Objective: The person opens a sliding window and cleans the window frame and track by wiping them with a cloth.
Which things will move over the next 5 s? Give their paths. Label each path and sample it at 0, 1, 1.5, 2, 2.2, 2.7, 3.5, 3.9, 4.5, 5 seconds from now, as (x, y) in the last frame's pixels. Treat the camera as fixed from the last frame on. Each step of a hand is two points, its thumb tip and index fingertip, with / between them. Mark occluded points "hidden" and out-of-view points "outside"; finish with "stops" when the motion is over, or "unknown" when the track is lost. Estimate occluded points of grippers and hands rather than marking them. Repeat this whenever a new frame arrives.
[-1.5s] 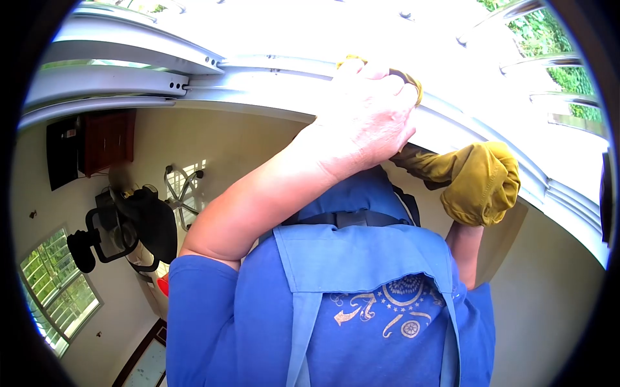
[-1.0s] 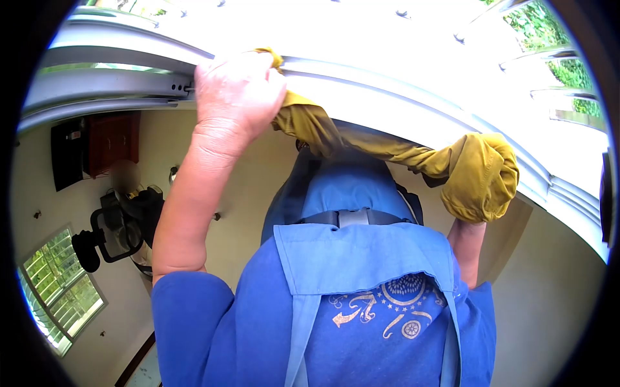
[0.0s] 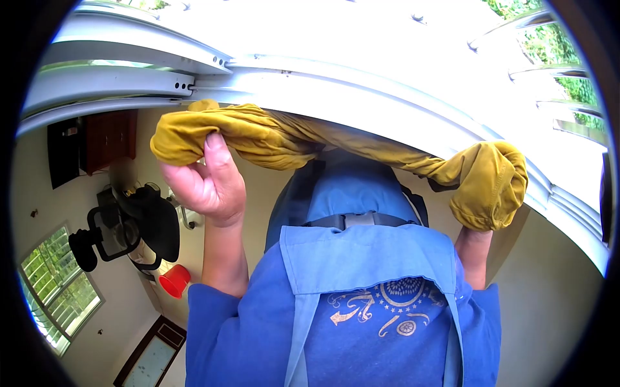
mustard yellow cloth: (378, 150) (287, 130) (327, 147) (340, 137) (299, 117) (263, 108) (259, 105) (315, 108) (526, 137) (479, 136)
left hand: (211, 135)/(185, 117) (233, 176)/(210, 161) (227, 183)/(206, 171) (239, 178)/(220, 163) (239, 171)/(220, 155) (204, 164)/(188, 146) (202, 143)/(188, 123) (155, 154)/(133, 131) (327, 120)/(340, 31) (362, 153)/(370, 127)
right hand: (480, 152)/(481, 148) (278, 140)/(261, 109) (339, 164)/(319, 112) (348, 153)/(329, 114) (299, 142)/(278, 103) (263, 138)/(238, 97) (243, 122)/(246, 92) (315, 126)/(309, 77) (549, 123)/(551, 84) (492, 170)/(486, 124)

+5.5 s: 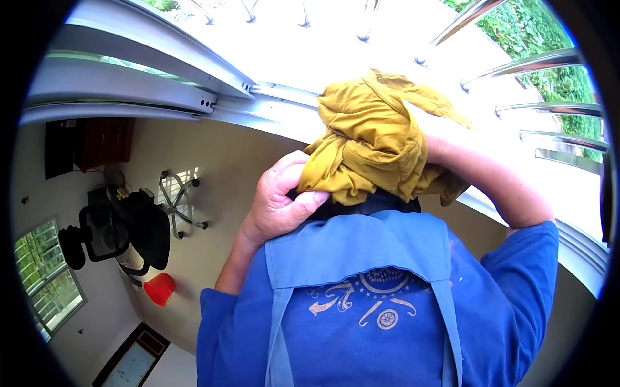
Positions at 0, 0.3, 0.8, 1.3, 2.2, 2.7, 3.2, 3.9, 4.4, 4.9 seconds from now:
mustard yellow cloth: (373, 140) (336, 127) (328, 127) (376, 130) (325, 134) (315, 114) (310, 115) (301, 122) (322, 124) (431, 149)
left hand: (325, 195)/(329, 177) (295, 174)/(296, 156) (286, 178)/(282, 159) (283, 192)/(287, 152) (323, 213)/(331, 201) (325, 207)/(333, 191) (319, 215)/(329, 192) (317, 218)/(327, 196) (326, 204)/(326, 180) (314, 147)/(302, 125)
right hand: (351, 149)/(339, 127) (299, 137)/(299, 118) (307, 133)/(289, 102) (414, 173)/(395, 126) (324, 137)/(311, 116) (305, 140)/(298, 129) (311, 137)/(292, 112) (288, 148)/(280, 111) (331, 167)/(319, 122) (440, 176)/(463, 144)

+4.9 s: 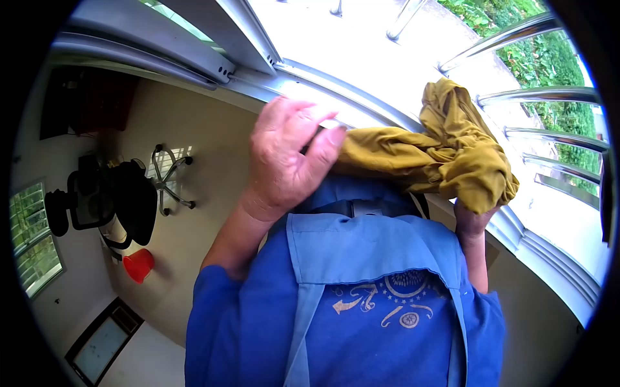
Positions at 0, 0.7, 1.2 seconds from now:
left hand: (341, 130)/(331, 106) (329, 104)/(286, 82) (335, 103)/(286, 80)
right hand: (451, 182)/(477, 155) (436, 192)/(452, 163) (434, 195)/(451, 163)

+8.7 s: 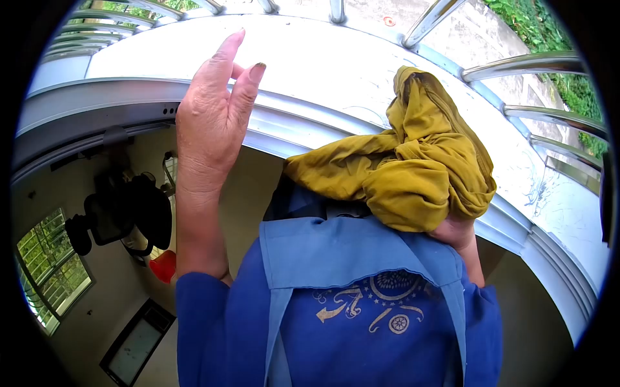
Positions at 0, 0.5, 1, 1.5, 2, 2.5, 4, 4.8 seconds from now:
mustard yellow cloth: hidden hidden hidden (281, 142) (227, 129) (235, 119) (196, 118) (224, 150)
aluminium sliding window sash: (107, 92) (107, 92) (107, 92) (107, 92) (107, 92) (79, 64) (100, 120) (114, 117)
left hand: (270, 73)/(257, 55) (277, 132)/(282, 114) (255, 133)/(244, 116) (229, 165)/(226, 156) (193, 161)/(187, 149) (153, 58)/(151, 23) (56, 137)/(40, 111) (55, 130)/(44, 110)

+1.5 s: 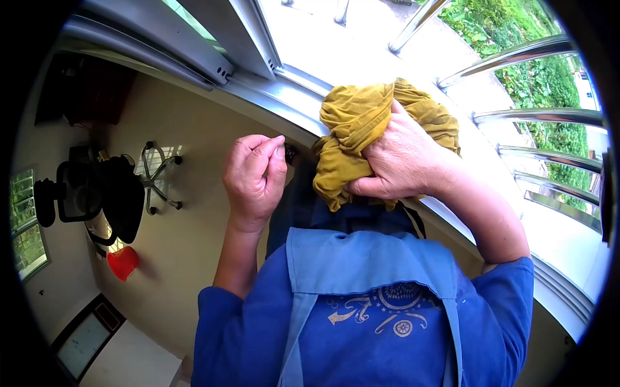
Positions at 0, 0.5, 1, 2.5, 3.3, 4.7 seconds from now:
mustard yellow cloth: (368, 131) (316, 104) (334, 98) (290, 84) (345, 97) (345, 97)
aluminium sliding window sash: (237, 29) (237, 29) outside (199, 22) (206, 32) (206, 32)
left hand: (277, 147)/(279, 137) (242, 131)/(241, 116) (270, 3)/outside unknown
right hand: (352, 177)/(337, 121) (299, 144)/(315, 114) (301, 142)/(302, 105) (275, 119)/(267, 83) (407, 161)/(441, 123) (245, 124)/(234, 80)

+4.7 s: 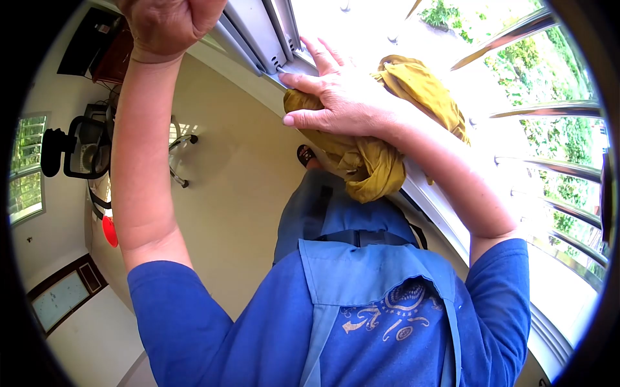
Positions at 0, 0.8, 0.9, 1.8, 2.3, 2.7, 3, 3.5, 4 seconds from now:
mustard yellow cloth: (383, 135) (383, 135) (383, 135) (383, 135) (383, 135) (383, 135) (383, 135) (400, 112) (400, 105)
right hand: (288, 118)/(284, 72) (287, 115)/(291, 71) (309, 83)/(309, 41) (287, 100)/(289, 74) (271, 115)/(292, 80) (278, 122)/(284, 79) (308, 88)/(314, 74) (310, 125)/(300, 93) (294, 105)/(287, 78)

